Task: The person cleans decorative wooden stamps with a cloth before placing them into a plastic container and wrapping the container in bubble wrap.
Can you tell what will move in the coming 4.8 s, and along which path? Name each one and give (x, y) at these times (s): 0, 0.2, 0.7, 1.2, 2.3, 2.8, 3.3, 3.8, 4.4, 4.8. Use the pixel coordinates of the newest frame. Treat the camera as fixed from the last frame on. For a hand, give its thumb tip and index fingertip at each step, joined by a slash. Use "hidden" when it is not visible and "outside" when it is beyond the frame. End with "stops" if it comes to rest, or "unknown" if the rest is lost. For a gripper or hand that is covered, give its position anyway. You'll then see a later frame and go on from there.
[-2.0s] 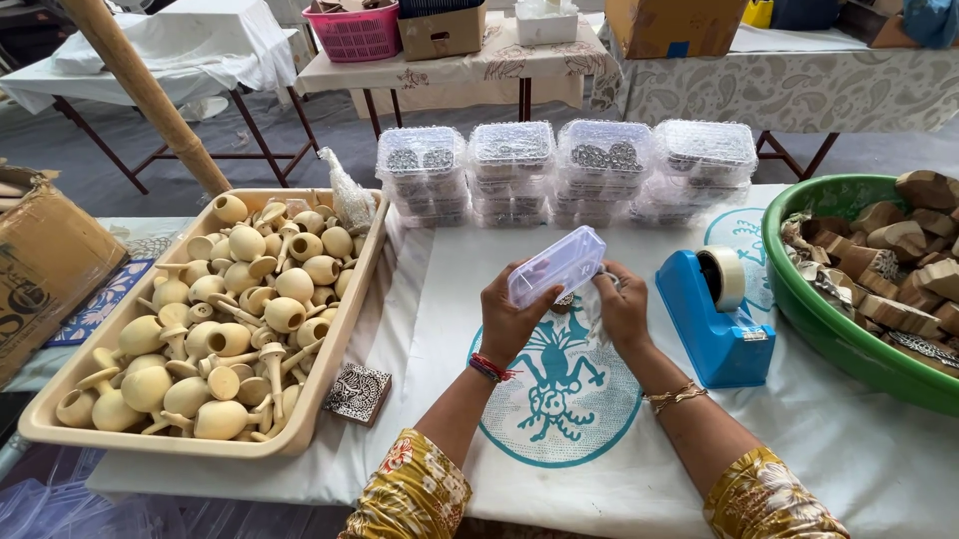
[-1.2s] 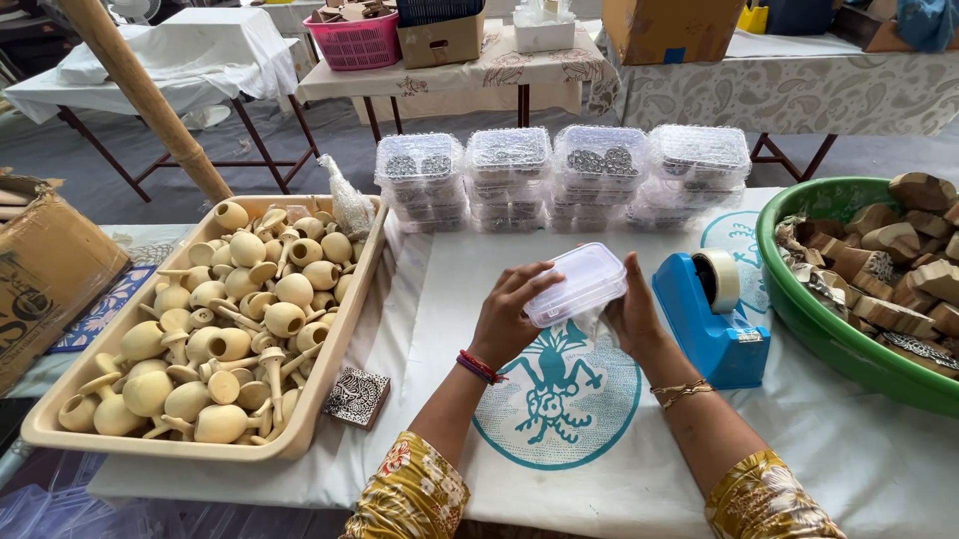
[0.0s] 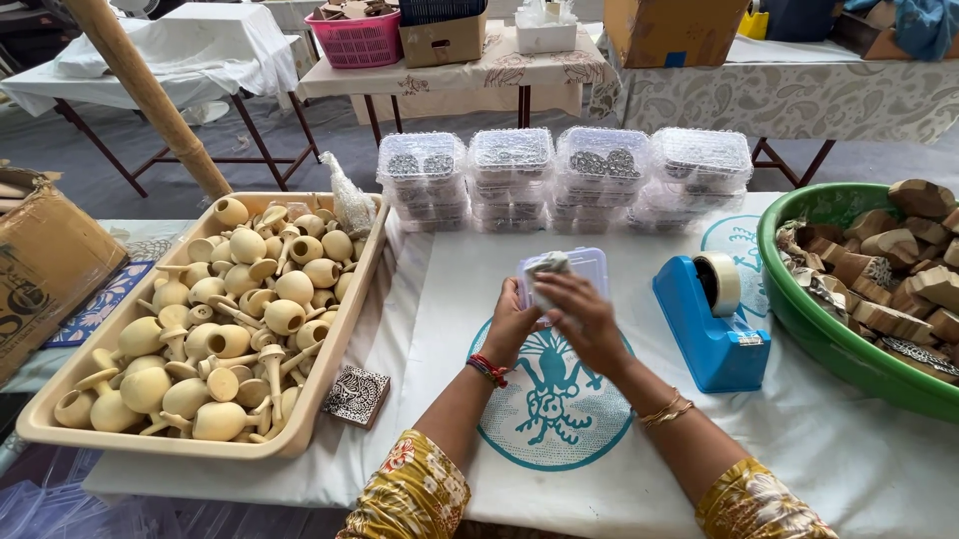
clear plastic hinged container: (566, 279) (550, 284) (556, 282) (552, 291) (546, 286) (550, 285) (536, 278) (517, 269) (540, 287) (544, 290)
small grey cloth: (547, 273) (577, 263) (553, 278) (579, 284) (564, 281) (571, 284) (523, 303) (556, 280) (585, 268) (553, 282)
left hand: (549, 298)/(535, 280) (552, 302)/(541, 271) (532, 283)/(531, 256) (538, 290)/(539, 265) (522, 280)/(529, 262) (528, 277)/(536, 260) (498, 267)/(513, 252) (470, 260)/(485, 242) (507, 274)/(521, 255) (524, 278)/(533, 262)
right hand: (556, 303)/(547, 281) (560, 295)/(553, 270) (544, 310)/(534, 286) (567, 284)/(575, 259) (557, 294)/(548, 272) (563, 290)/(561, 265) (527, 329)/(514, 309) (553, 305)/(540, 288) (581, 278)/(575, 260) (551, 302)/(543, 278)

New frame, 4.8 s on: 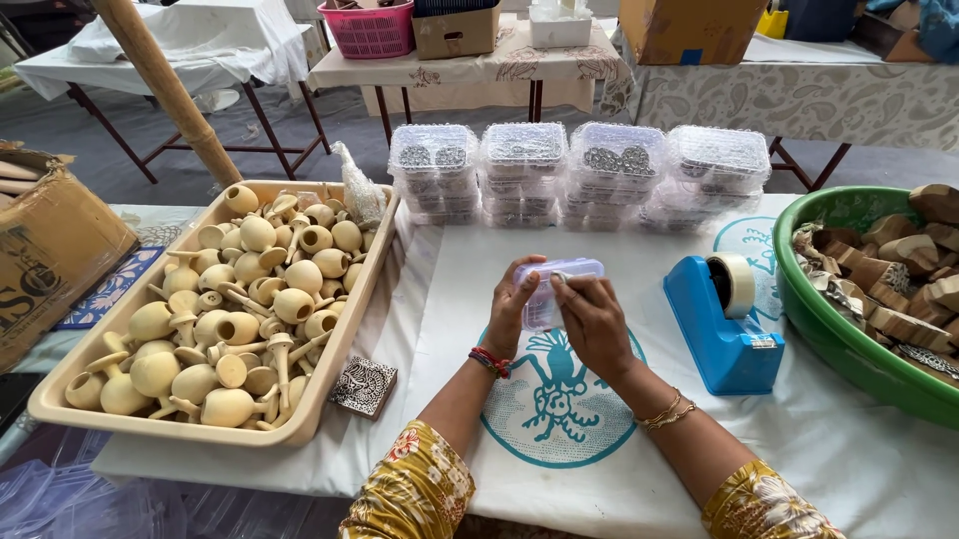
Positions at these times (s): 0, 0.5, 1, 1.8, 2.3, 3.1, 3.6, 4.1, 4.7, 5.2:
clear plastic hinged container: (554, 287) (563, 290) (539, 271) (531, 267) (554, 284) (566, 287) (539, 274) (532, 271) (559, 295) (557, 292)
small grey cloth: (563, 280) (542, 293) (528, 307) (578, 278) (603, 269) (541, 299) (542, 305) (582, 277) (558, 287) (580, 280)
left hand: (535, 275)/(544, 259) (520, 271)/(544, 260) (507, 264)/(514, 247) (487, 255)/(500, 239) (524, 271)/(536, 253) (516, 267)/(545, 260) (484, 254)/(514, 243) (479, 254)/(505, 240) (524, 269)/(548, 266) (516, 268)/(544, 260)
right hand: (561, 300)/(554, 276) (543, 317)/(532, 294) (529, 335)/(514, 315) (572, 297)/(563, 281) (595, 279)/(590, 261) (543, 321)/(534, 302) (544, 326)/(536, 312) (580, 293)/(574, 279) (557, 303)/(551, 286) (571, 290)/(568, 277)

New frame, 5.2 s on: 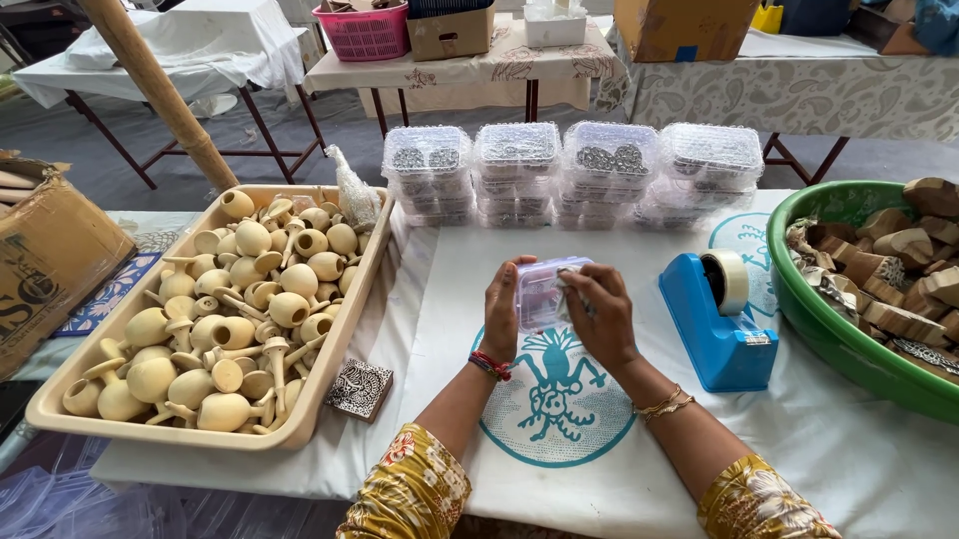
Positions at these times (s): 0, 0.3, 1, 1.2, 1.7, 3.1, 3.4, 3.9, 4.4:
clear plastic hinged container: (550, 292) (546, 287) (552, 292) (540, 281) (567, 294) (562, 291) (555, 297) (535, 278) (521, 274)
small grey cloth: (572, 280) (574, 291) (589, 297) (583, 294) (562, 293) (541, 306) (569, 294) (587, 280) (755, 308)
left hand: (508, 269)/(537, 261) (500, 264)/(528, 255) (511, 272)/(536, 261) (493, 270)/(518, 254) (526, 280)/(550, 270) (517, 278)/(542, 265) (539, 283)/(549, 268) (501, 270)/(516, 252) (472, 258)/(493, 247)
right hand: (564, 290)/(561, 277) (573, 284)/(573, 274) (579, 282)/(582, 272) (576, 286)/(579, 278) (555, 301)/(555, 291) (541, 321)/(539, 310) (564, 292)/(565, 283) (587, 280)/(587, 269) (755, 317)/(760, 309)

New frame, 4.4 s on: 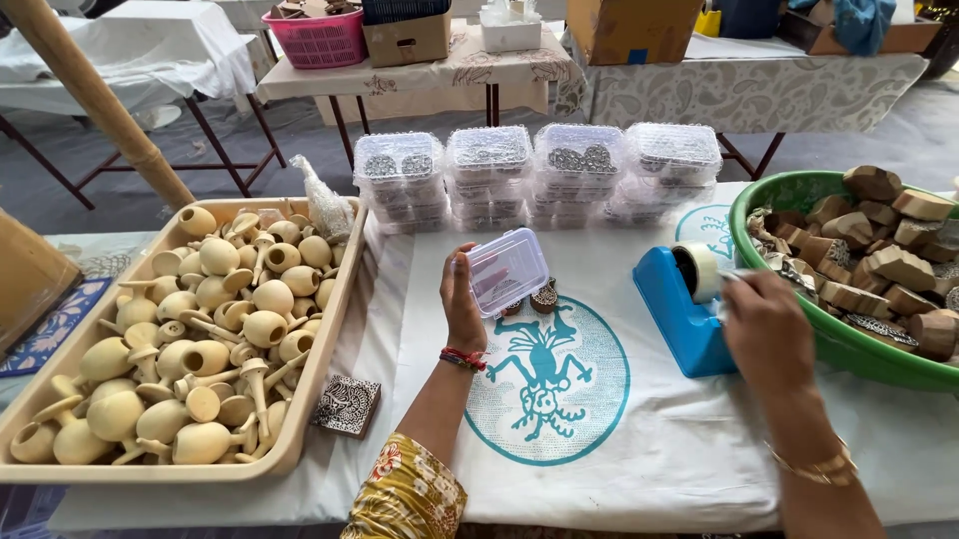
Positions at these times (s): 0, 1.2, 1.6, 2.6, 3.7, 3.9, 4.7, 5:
clear plastic hinged container: (505, 271) (549, 287) (571, 265) (560, 279) (503, 277) (522, 284) (531, 306) (533, 310)
small grey cloth: (727, 289) (761, 349) stops
round carved wooden stamp: (511, 307) (511, 307) (505, 294) (546, 312) (496, 308) (516, 313) stops
round carved wooden stamp: (544, 298) (544, 298) (544, 298) hidden (569, 273) (545, 299) (545, 308) (545, 308)
left hand: (458, 258)/(474, 246) (477, 268)/(526, 270) (517, 309)/(502, 271) (546, 289)/(519, 279) (467, 272)/(478, 281) (488, 279)/(489, 289) (483, 272)/(504, 280) (519, 345)/(510, 320)
right hand: (725, 298)/(729, 290) (602, 273)/(576, 241) (597, 250)/(596, 250) (583, 260)/(581, 265) (570, 291)/(576, 270) (549, 323)/(549, 301) (581, 266)/(576, 252) (548, 331)/(538, 302)

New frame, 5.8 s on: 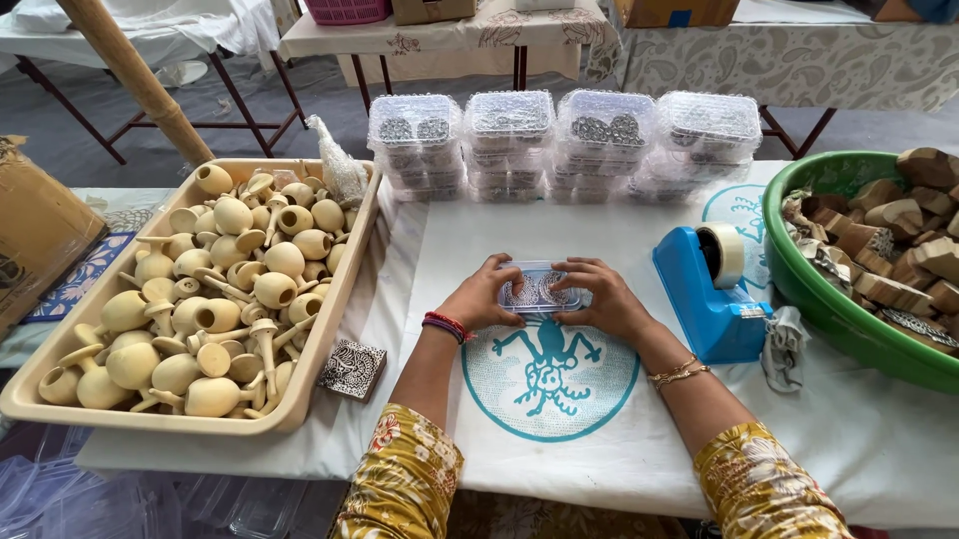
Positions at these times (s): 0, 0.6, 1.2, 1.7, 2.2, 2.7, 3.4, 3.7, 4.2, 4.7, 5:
clear plastic hinged container: (538, 286) (537, 284) (531, 277) (536, 292) (536, 292) (536, 292) (536, 292) (536, 295) (594, 245) (599, 218) (555, 264)
round carved wooden stamp: (523, 290) (523, 290) (523, 290) (523, 290) (523, 290) (523, 290) (523, 290) (519, 297) (578, 246) (583, 219) (545, 268)
round carved wooden stamp: (553, 287) (553, 287) (553, 287) (553, 287) (553, 287) (553, 287) (553, 287) (553, 295) (613, 253) (619, 234) (584, 282)
bubble wrap sheet: hidden hidden hidden (742, 353) (559, 283) (549, 280) (524, 265) (507, 264) (519, 288) (537, 309) (541, 311)
left hand: (522, 333)/(517, 293) (525, 282)/(515, 260) (520, 272)/(512, 249) (528, 262)/(523, 228) (530, 252)/(537, 252) (528, 293)/(506, 217) (466, 236)/(474, 240) (445, 236)/(455, 252) (456, 250)/(438, 214) (565, 322)/(561, 291) (499, 267)/(501, 253)
right hand: (554, 321)/(550, 293) (872, 414)/(876, 382) unknown

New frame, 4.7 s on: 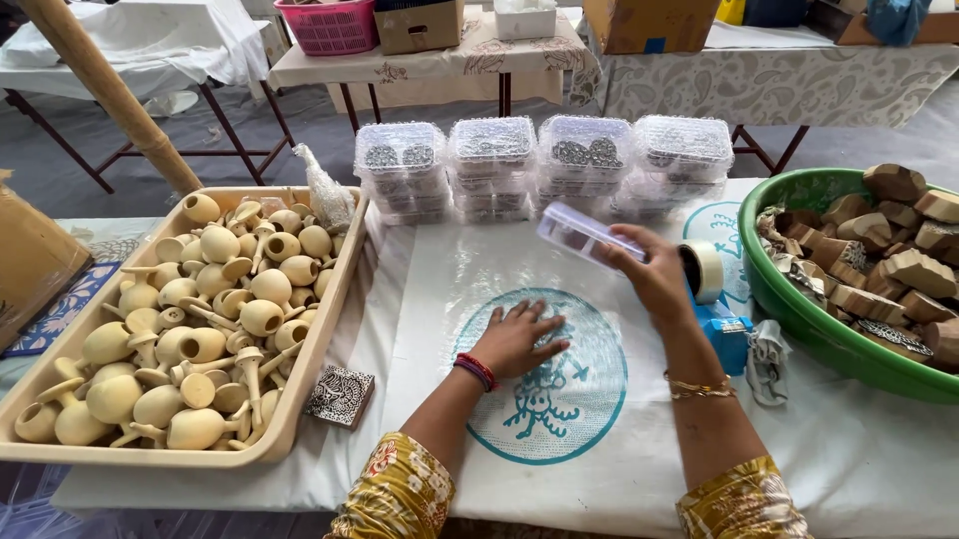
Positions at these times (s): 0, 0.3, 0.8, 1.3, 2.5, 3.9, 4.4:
clear plastic hinged container: (589, 237) (548, 282) (529, 303) (540, 311) (523, 307) (534, 321) (534, 321)
round carved wooden stamp: (574, 238) (539, 286) (517, 311) (531, 317) (510, 313) (522, 327) (522, 327)
round carved wooden stamp: (608, 252) (577, 298) (551, 302) (565, 308) (542, 301) (556, 321) (556, 321)
bubble wrap sheet: (532, 326) (536, 328) (535, 328) (535, 328) (526, 324) (531, 306) (535, 305)
left hand: (560, 338)/(555, 308) (493, 286)/(495, 273) (506, 286)/(506, 279) (496, 286)/(496, 281) (507, 344)/(506, 295) (495, 290)/(492, 296) (498, 285)/(494, 294)
right hand: (603, 253)/(620, 230) (587, 258)/(573, 283) (569, 289)/(570, 279) (561, 346)/(554, 285) (545, 377)/(539, 374) (552, 326)/(550, 301) (553, 299)/(558, 298)

